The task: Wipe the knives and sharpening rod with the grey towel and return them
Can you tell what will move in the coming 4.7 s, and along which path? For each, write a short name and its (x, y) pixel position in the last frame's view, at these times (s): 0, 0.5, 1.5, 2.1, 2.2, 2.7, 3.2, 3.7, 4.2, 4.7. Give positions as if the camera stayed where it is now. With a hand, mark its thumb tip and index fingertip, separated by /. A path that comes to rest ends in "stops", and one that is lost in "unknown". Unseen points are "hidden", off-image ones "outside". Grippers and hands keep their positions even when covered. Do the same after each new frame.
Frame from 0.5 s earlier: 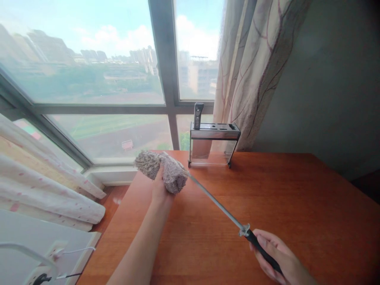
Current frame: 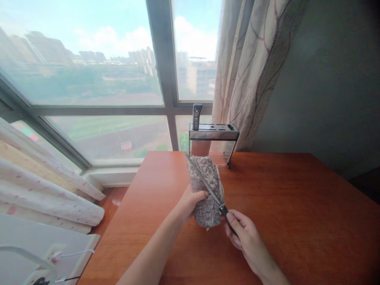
grey towel: (206, 192) (191, 181) (191, 178) (190, 177) (197, 181) (189, 176) (208, 191) (187, 175) stops
black-handled sharpening rod: (213, 194) (212, 203) (215, 200) (211, 194) (213, 192) (215, 197) (215, 186) (219, 198) (220, 199) (233, 203)
left hand: (208, 193)/(206, 177) (193, 183)/(194, 173) (190, 181)/(193, 177) (190, 180)/(192, 175) (197, 184)/(196, 175) (188, 179)/(189, 172) (209, 198)/(209, 181) (186, 176)/(189, 173) (189, 178)/(187, 170) (186, 183)/(188, 174)
right hand: (227, 213)/(224, 223) (227, 222)/(222, 227) (228, 215)/(222, 224) (225, 209)/(218, 213) (226, 206)/(219, 212) (228, 211)/(220, 208) (228, 203)/(221, 201) (234, 217)/(229, 208) (235, 219)/(231, 209) (250, 215)/(245, 222)

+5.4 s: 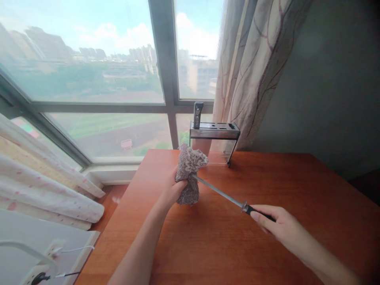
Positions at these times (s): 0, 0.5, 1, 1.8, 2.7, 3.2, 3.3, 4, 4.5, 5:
grey towel: (189, 173) (183, 171) (200, 182) (190, 173) (198, 182) (199, 183) (200, 183) (195, 179) (197, 180) (206, 188)
black-handled sharpening rod: (234, 202) (224, 211) (214, 193) (216, 195) (235, 180) (216, 192) (219, 188) (215, 195) (214, 188) (212, 183)
left hand: (186, 182)/(190, 172) (183, 177)/(187, 171) (198, 188)/(202, 176) (188, 174)/(191, 170) (197, 183)/(201, 176) (198, 186)/(200, 179) (198, 187)/(201, 180) (194, 182)/(196, 174) (198, 183)/(199, 174) (206, 192)/(206, 180)
right hand: (250, 213)/(245, 216) (244, 229)/(235, 240) (229, 209)/(223, 207) (232, 209)/(229, 218) (245, 201)/(247, 195) (236, 210)/(232, 202) (236, 206)/(232, 198) (231, 214)/(227, 203) (228, 207)/(223, 198) (224, 204)/(222, 194)

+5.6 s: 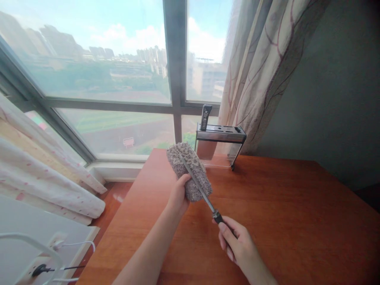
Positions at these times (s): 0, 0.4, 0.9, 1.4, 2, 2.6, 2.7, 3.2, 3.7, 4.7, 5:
grey towel: (189, 171) (196, 174) (195, 175) (196, 175) (185, 170) (184, 170) (181, 169) (192, 173) (219, 196) (220, 195) (218, 192)
black-handled sharpening rod: (207, 201) (205, 190) (204, 191) (205, 191) (204, 196) (207, 202) (211, 206) (261, 185) (236, 183) (219, 175) (218, 171)
left hand: (193, 175)/(192, 168) (202, 180)/(202, 172) (201, 177)/(200, 173) (201, 177)/(201, 174) (193, 171)/(190, 166) (191, 170)/(188, 166) (188, 169)/(184, 165) (196, 174)/(195, 170) (224, 204)/(224, 187) (227, 204)/(228, 189) (221, 200)/(226, 183)
right hand: (219, 221)/(212, 224) (214, 208)/(210, 218) (218, 213)/(208, 218) (218, 211)/(209, 218) (217, 222)/(213, 211) (221, 229)/(216, 217) (227, 232)/(222, 222) (306, 185)/(298, 183) (255, 138)/(248, 144) unknown

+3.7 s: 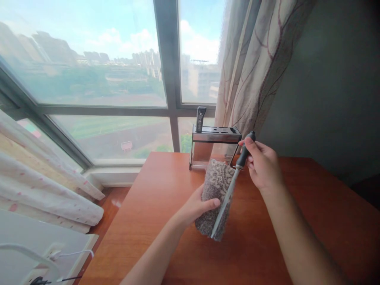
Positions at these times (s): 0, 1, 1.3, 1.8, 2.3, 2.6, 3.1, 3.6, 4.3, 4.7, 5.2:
grey towel: (216, 198) (218, 197) (216, 193) (227, 187) (239, 179) (234, 181) (238, 179) (239, 183) (224, 199) (216, 226) (217, 231)
black-handled sharpening rod: (232, 184) (216, 177) (215, 173) (230, 169) (242, 178) (240, 174) (241, 174) (243, 173) (227, 162) (207, 173) (170, 169)
left hand: (221, 205)/(221, 189) (224, 205)/(225, 190) (219, 202)/(223, 184) (222, 201)/(213, 198) (226, 205)/(224, 214) (228, 200)/(230, 210) (224, 205)/(224, 208) (231, 217)/(224, 206) (225, 206)/(213, 191) (207, 185)/(211, 182) (174, 165)/(176, 167)

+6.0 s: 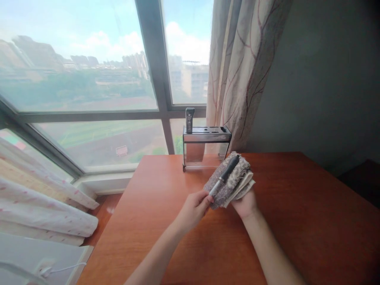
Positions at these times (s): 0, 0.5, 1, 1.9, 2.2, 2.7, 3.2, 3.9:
grey towel: (230, 180) (228, 179) (230, 184) (238, 181) (237, 183) (230, 180) (234, 179) (239, 179)
black-handled sharpening rod: (213, 191) (209, 184) (214, 186) (220, 192) (221, 196) (214, 186) (217, 190) (218, 190)
left hand: (214, 196)/(213, 206) (210, 191)/(211, 199) (212, 195)/(213, 203) (217, 200)/(218, 210) (218, 202)/(225, 213) (214, 195)/(212, 200) (213, 195)/(214, 203) (214, 199)/(214, 207)
right hand: (243, 172)/(233, 171) (229, 176)/(227, 169) (234, 176)/(232, 174) (253, 178)/(243, 169) (251, 182)/(232, 178) (238, 178)/(229, 171) (248, 177)/(239, 170) (249, 180)/(237, 173)

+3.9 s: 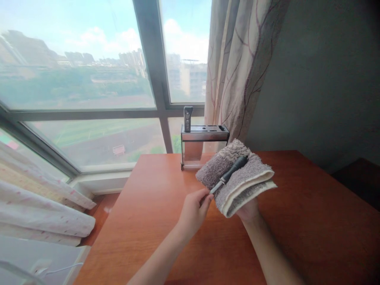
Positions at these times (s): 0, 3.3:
left hand: (212, 197)/(212, 205) (205, 188)/(210, 198)

